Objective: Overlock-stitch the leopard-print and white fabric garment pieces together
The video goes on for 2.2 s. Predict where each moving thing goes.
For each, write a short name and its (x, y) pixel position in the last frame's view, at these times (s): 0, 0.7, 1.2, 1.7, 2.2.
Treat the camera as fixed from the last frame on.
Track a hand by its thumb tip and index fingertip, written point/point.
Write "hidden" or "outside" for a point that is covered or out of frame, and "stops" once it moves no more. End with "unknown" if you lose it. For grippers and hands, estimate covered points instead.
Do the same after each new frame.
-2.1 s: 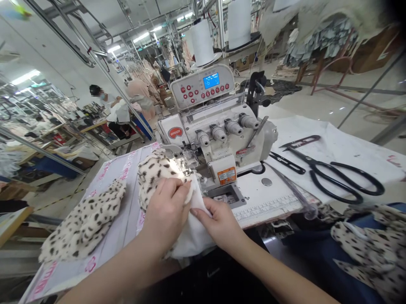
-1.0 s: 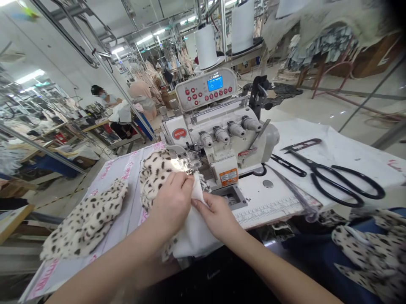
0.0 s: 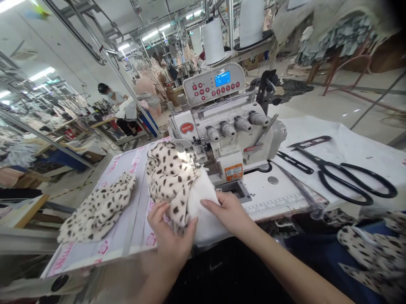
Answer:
leopard-print and white garment: (179, 187) (176, 207) (181, 242) (178, 260) (177, 267)
left hand: (189, 215)/(170, 202) (145, 271)/(156, 252) outside outside outside
right hand: (203, 200)/(206, 208) (192, 248)/(190, 248) outside outside outside

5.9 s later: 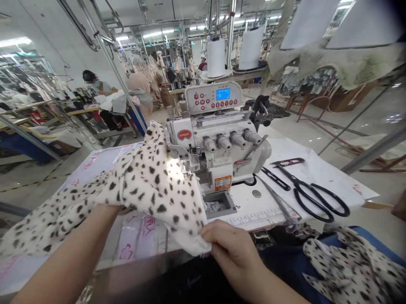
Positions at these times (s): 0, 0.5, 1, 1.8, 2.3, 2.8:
leopard-print and white garment: (155, 184) (147, 162) (151, 172) (143, 166) (131, 161) (131, 284)
right hand: (211, 240)/(203, 251) (195, 200)/(190, 206) (197, 197)/(188, 196) (200, 193)/(192, 190) (214, 208)/(211, 209) (148, 251)/(152, 230)

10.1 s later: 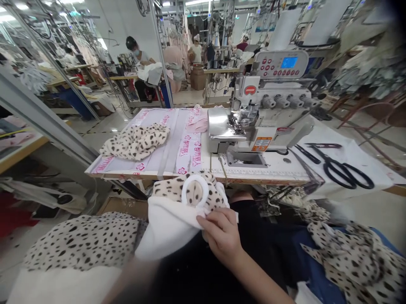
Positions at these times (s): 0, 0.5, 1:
leopard-print and white garment: (181, 211) (181, 213) (183, 223)
right hand: (208, 220)/(198, 218) (210, 220)/(200, 218) (211, 227)/(202, 226)

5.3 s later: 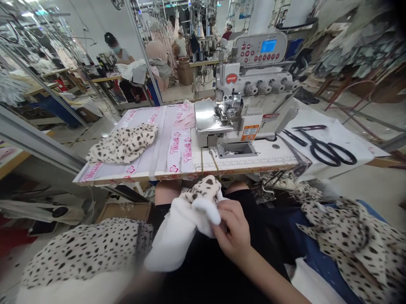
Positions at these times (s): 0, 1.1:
leopard-print and white garment: (184, 218) (175, 211)
right hand: (216, 217)/(212, 216) (214, 201)/(212, 207)

